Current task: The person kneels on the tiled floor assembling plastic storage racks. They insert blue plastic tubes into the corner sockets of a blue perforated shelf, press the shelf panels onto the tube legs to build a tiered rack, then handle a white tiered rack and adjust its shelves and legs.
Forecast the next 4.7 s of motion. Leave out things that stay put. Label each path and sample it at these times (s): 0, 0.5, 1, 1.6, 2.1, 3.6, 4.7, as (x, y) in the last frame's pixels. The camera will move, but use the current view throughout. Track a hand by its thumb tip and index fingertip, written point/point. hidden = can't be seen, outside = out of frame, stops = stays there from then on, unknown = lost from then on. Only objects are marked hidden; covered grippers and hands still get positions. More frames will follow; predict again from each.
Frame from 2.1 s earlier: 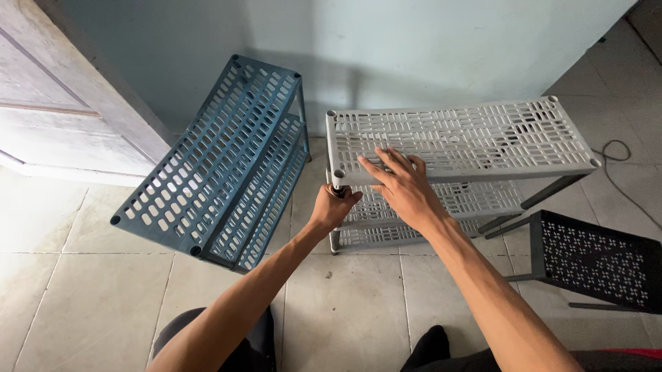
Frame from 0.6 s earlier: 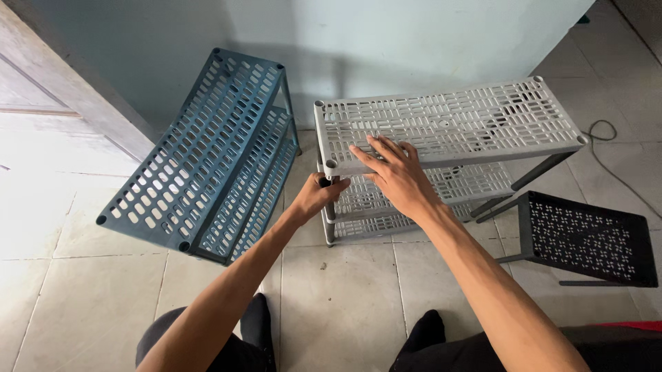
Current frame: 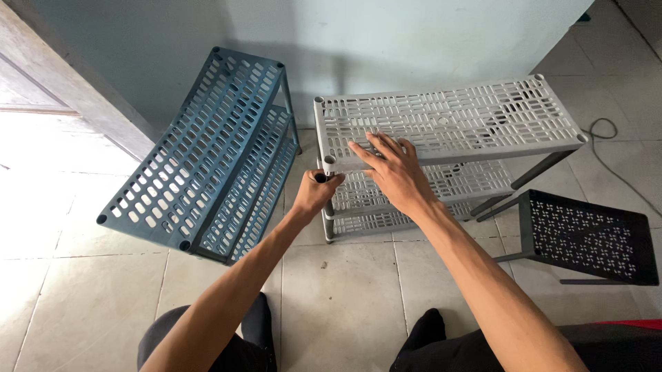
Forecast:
black plastic tube: (326, 196) (324, 196) (324, 194) (310, 187) (311, 182) (323, 180) (300, 203)
white tiered plastic rack: (443, 131) (443, 130) (441, 129) (445, 128) (441, 130) (432, 114) (432, 114)
left hand: (342, 177)/(332, 191) (338, 171)/(335, 186) (336, 179)/(332, 158) (320, 172)/(313, 136) (317, 171)/(318, 137) (303, 149)/(293, 146) (270, 194)/(267, 190)
right hand: (365, 174)/(351, 143) (365, 173)/(351, 143) (366, 173)/(350, 146) (363, 174)/(355, 142) (365, 169)/(355, 145) (344, 203)/(345, 176) (299, 220)/(305, 217)

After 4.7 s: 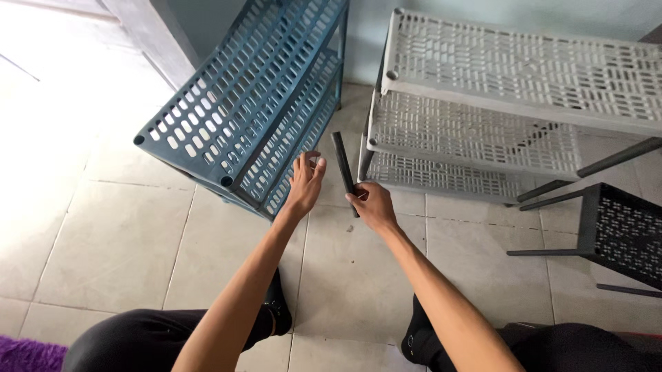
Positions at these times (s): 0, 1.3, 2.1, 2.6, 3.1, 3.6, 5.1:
black plastic tube: (345, 174) (344, 209) (339, 219) stops
white tiered plastic rack: (517, 88) (517, 88) (517, 88) (517, 88) (517, 88) (517, 88) (541, 101)
left hand: (322, 162)/(317, 155) (328, 193)/(322, 183) (330, 188)/(326, 180) (353, 167)/(350, 153) (394, 149)/(386, 122) (394, 108)/(386, 79) (468, 148)/(452, 119)
right hand: (346, 195)/(353, 192) (344, 224)/(356, 216) (342, 221)/(353, 207) (354, 199)/(363, 175) (424, 200)/(433, 162) (449, 177)/(469, 125) (520, 156)/(568, 133)

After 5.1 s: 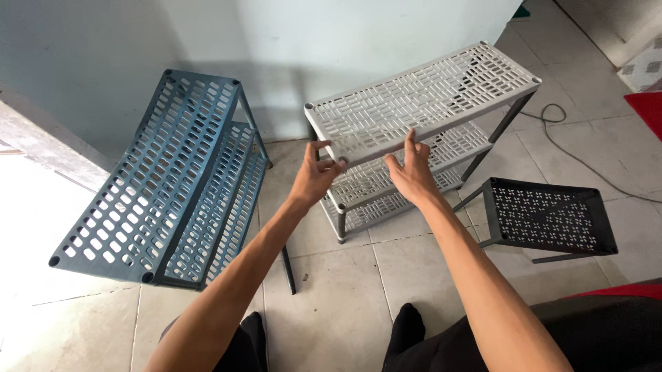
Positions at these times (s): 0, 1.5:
white tiered plastic rack: (422, 112) (441, 131)
left hand: (343, 163)/(327, 144) (371, 173)/(367, 174)
right hand: (388, 158)/(417, 131) (398, 196)/(411, 172)

